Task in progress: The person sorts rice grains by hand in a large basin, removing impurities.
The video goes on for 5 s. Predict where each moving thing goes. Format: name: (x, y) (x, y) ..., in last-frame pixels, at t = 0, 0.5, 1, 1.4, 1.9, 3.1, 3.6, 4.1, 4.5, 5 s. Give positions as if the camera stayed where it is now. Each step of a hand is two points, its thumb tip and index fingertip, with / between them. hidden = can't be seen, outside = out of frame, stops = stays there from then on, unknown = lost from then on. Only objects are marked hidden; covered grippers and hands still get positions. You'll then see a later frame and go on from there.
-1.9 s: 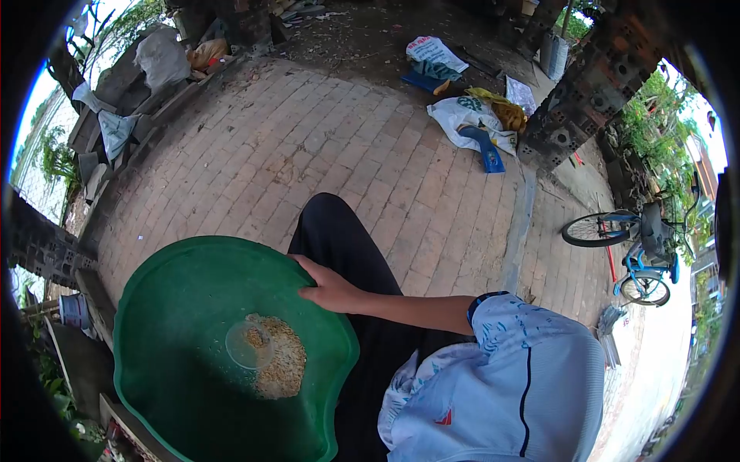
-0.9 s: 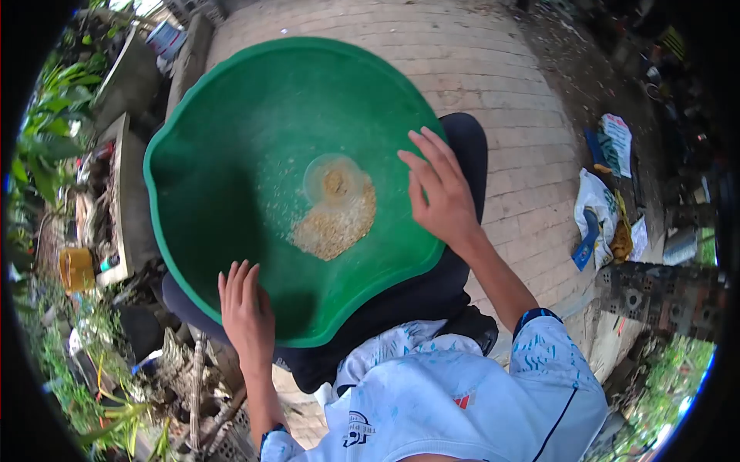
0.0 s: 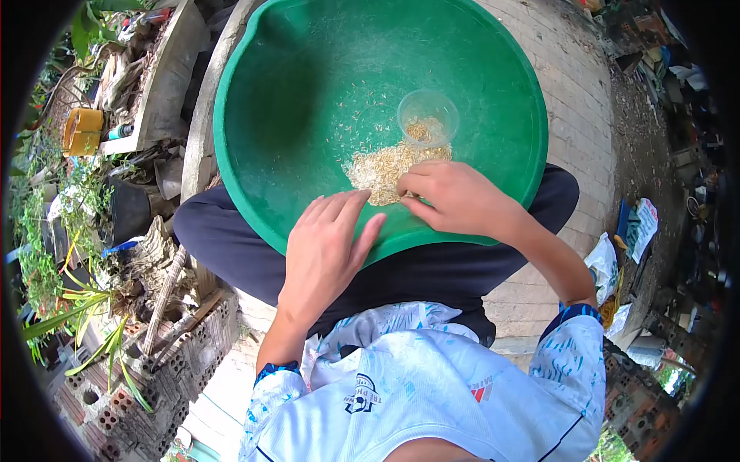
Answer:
handful of rice grains: hidden hidden hidden (356, 201) (323, 205) (348, 42) (339, 42) (333, 54) (352, 64) (352, 68)
left hand: (380, 224)/(370, 196) (385, 285)/(400, 245) (381, 235)/(386, 203) (295, 194)/(326, 166) (306, 172)/(330, 161) (341, 25)/(357, 21) (330, 20)/(356, 21) (323, 32)/(356, 28) (335, 38)/(362, 41) (337, 40)/(362, 43)
right hand: (412, 201)/(412, 193) (388, 203)/(377, 190) (386, 217)/(385, 215) (351, 222)/(347, 221) (321, 228)/(310, 219) (379, 10)/(361, 7) (386, 12)/(373, 11) (378, 27)/(370, 24) (392, 50)/(378, 39) (382, 48)/(374, 42)

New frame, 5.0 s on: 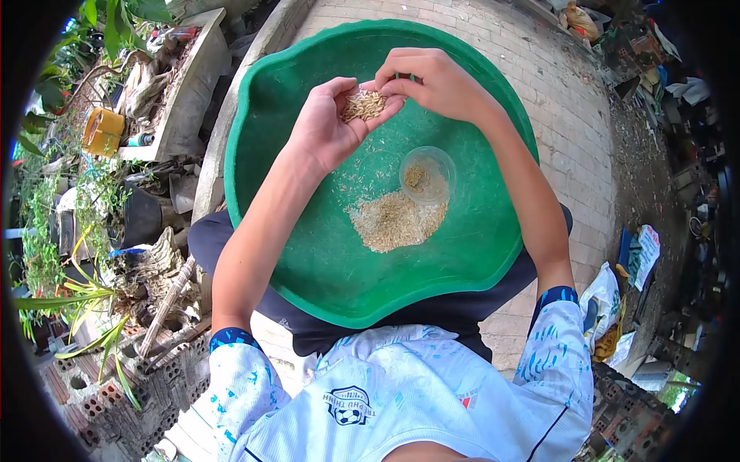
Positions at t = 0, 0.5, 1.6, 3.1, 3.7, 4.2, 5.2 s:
small clear plastic cup: (428, 176) (428, 176) (414, 156) stops
handful of rice grains: (363, 105) (357, 98) (357, 78) (384, 85) (372, 74) (381, 81) (378, 86)
left hand: (351, 80)/(372, 84) (347, 75)/(376, 75) (349, 58)/(375, 55) (378, 63)/(399, 72) (370, 51)/(394, 61) (378, 58)/(393, 65) (376, 65)/(395, 72)
right hand: (388, 89)/(382, 83) (409, 107)/(407, 107) (414, 145)/(401, 138) (406, 69)/(402, 66) (419, 117)/(415, 116) (404, 73)/(396, 69) (410, 91)/(408, 91)

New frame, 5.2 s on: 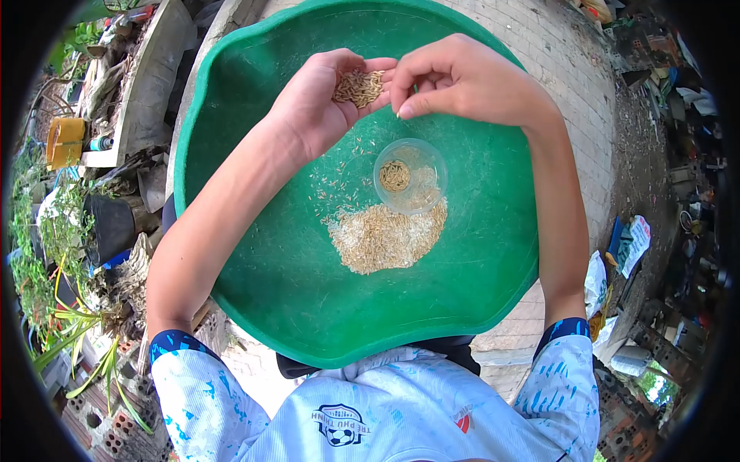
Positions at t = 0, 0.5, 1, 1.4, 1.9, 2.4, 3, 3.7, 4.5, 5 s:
handful of rice grains: (360, 88) (360, 88) (367, 93) (374, 101) (378, 101) (378, 101) (378, 102) (372, 93) (364, 87) (378, 95)
left hand: (358, 57)/(386, 64) (365, 55)/(390, 65) (356, 57)/(400, 71) (359, 60)/(402, 75) (367, 61)/(408, 74) (367, 62)/(401, 78) (366, 61)/(391, 78) (358, 52)/(405, 68) (349, 46)/(390, 60) (368, 50)/(406, 69)
right hand: (410, 108)/(407, 106) (422, 166)/(420, 162) (429, 85)/(428, 77) (404, 93)/(394, 82) (396, 76)/(389, 76) (405, 64)/(389, 74) (404, 73)/(393, 84) (423, 165)/(418, 161) (401, 71)/(396, 63) (404, 70)/(406, 68)

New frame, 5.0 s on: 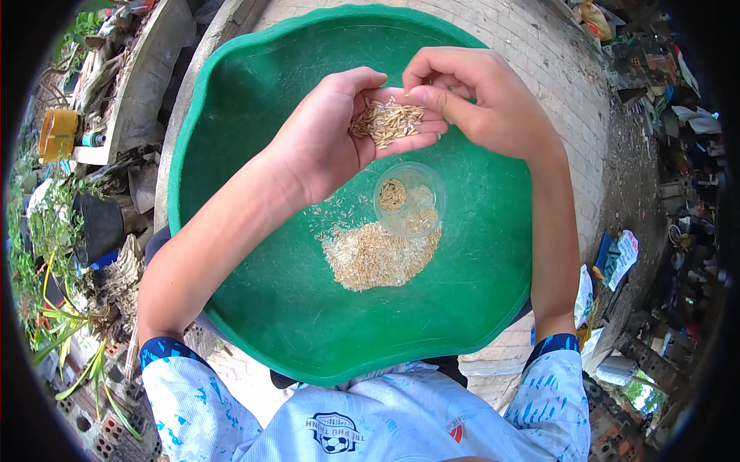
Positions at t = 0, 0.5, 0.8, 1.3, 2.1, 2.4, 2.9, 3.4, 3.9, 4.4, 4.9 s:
handful of rice grains: (387, 121) (382, 116) (381, 115) (383, 118) (381, 114) (382, 115) (378, 111) (373, 104) (367, 98) (367, 108) (377, 107)
right hand: (417, 97)/(418, 94) (438, 205)/(437, 199) (436, 179)/(444, 171) (436, 114)/(418, 101) (440, 72)/(431, 74) (446, 72)/(434, 77) (441, 169)/(445, 170) (434, 175)/(443, 176) (423, 163)/(434, 150) (403, 107)/(395, 91) (434, 49)/(420, 52)

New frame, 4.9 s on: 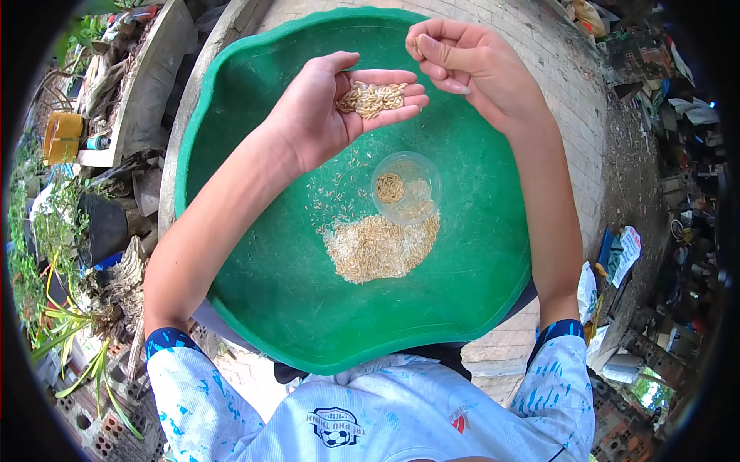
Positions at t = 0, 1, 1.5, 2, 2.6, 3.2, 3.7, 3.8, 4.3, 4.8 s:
handful of rice grains: (371, 98) (359, 97) (351, 110) (375, 105) (375, 102) (369, 95) (369, 97) (371, 99) (367, 96) (365, 97)
left hand: (358, 56)/(409, 80) (341, 61)/(392, 79) (347, 72)/(388, 85) (367, 74)/(404, 85) (367, 66)/(408, 80) (370, 64)/(396, 77) (369, 64)/(397, 76) (372, 65)/(400, 81) (367, 63)/(403, 79) (362, 63)/(395, 78)
right hand: (419, 41)/(407, 46) (394, 101)/(390, 89) (373, 118)/(369, 110) (389, 74)/(390, 74) (409, 38)/(396, 53) (407, 44)/(398, 62) (410, 50)/(398, 67) (408, 53)/(397, 72) (414, 189)/(416, 183) (394, 99)/(393, 87)

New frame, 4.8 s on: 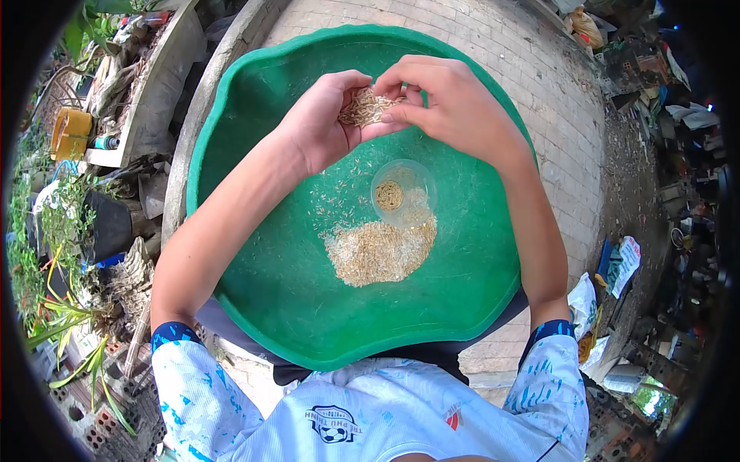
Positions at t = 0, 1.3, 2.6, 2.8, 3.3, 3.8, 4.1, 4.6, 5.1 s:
left hand: (364, 77)/(393, 91) (365, 74)/(397, 91) (356, 68)/(384, 92) (356, 68)/(391, 92) (359, 72)/(404, 97) (355, 70)/(400, 91) (352, 72)/(390, 90) (348, 73)/(380, 89) (356, 70)/(399, 90)
right hand: (392, 109)/(391, 99) (394, 87)/(392, 88) (378, 93)/(378, 90) (382, 93)/(382, 89) (408, 74)/(402, 77) (413, 164)/(408, 157) (397, 110)/(389, 96) (387, 114)/(385, 102) (409, 59)/(392, 61)

